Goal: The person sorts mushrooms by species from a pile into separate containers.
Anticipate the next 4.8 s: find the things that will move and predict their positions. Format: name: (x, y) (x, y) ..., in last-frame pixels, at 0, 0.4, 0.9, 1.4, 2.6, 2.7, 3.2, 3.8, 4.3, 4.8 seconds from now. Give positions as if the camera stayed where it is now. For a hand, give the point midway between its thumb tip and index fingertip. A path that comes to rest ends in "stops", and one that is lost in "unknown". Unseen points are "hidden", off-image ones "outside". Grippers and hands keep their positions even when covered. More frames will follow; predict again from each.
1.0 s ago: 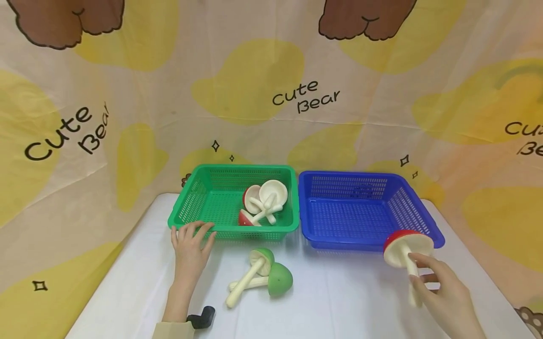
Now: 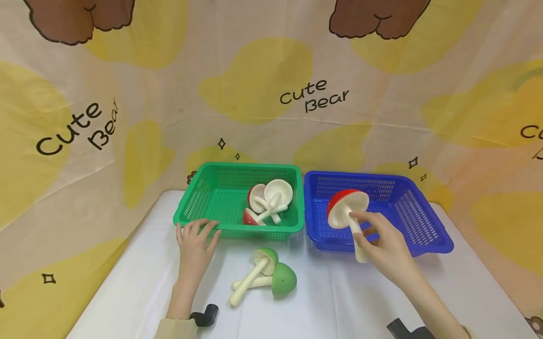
red-capped toy mushroom: (350, 217) (319, 202) (290, 186) (256, 183) (222, 200) (221, 202) (218, 207) (224, 206) stops
left hand: (216, 229) (217, 229) (217, 229) (217, 229) (216, 229) (216, 229) (216, 229) (216, 228) (216, 228) (228, 234)
right hand: (350, 226) (320, 209) (287, 192) (253, 187) (219, 208) (219, 210) (221, 213) (238, 208) (262, 207) (294, 209)

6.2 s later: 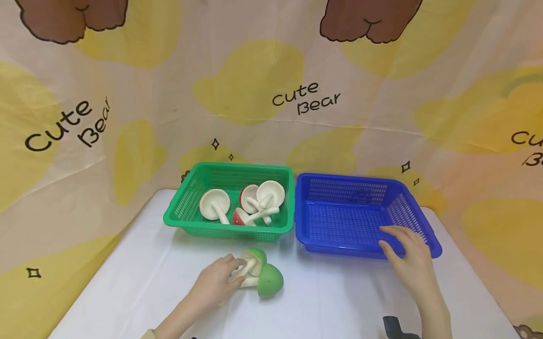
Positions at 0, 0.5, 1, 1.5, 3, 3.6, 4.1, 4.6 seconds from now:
small green-capped toy mushroom: (248, 267) (248, 267) (248, 267) (250, 266) (319, 230) (336, 216) (341, 212) (346, 228)
left hand: (242, 272) (241, 274) (239, 275) (239, 273) (305, 232) (325, 217) (331, 213) (336, 227)
right hand: (378, 237) (391, 250) stops

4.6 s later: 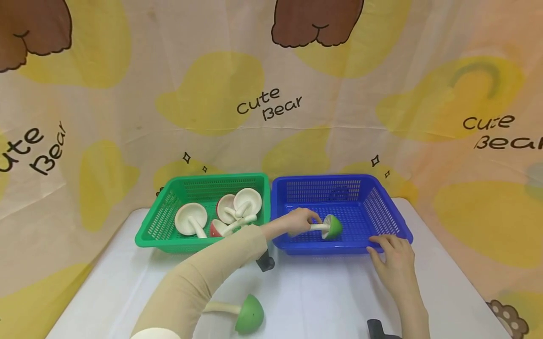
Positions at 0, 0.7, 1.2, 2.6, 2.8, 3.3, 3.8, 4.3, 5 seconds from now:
left hand: (313, 226) (312, 234) (315, 233) (281, 258) (272, 266) (252, 286) (239, 301) (231, 313) (236, 308)

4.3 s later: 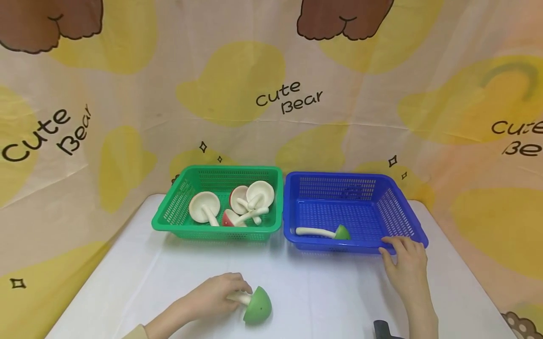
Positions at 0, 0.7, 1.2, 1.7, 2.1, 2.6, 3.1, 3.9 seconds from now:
large green-capped toy mushroom: (249, 302) (256, 299) (273, 277) (296, 251) (311, 232) (327, 214) (336, 211) (333, 214)
left hand: (242, 302) (247, 298) (264, 276) (286, 250) (302, 231) (316, 217) (326, 213) (325, 217)

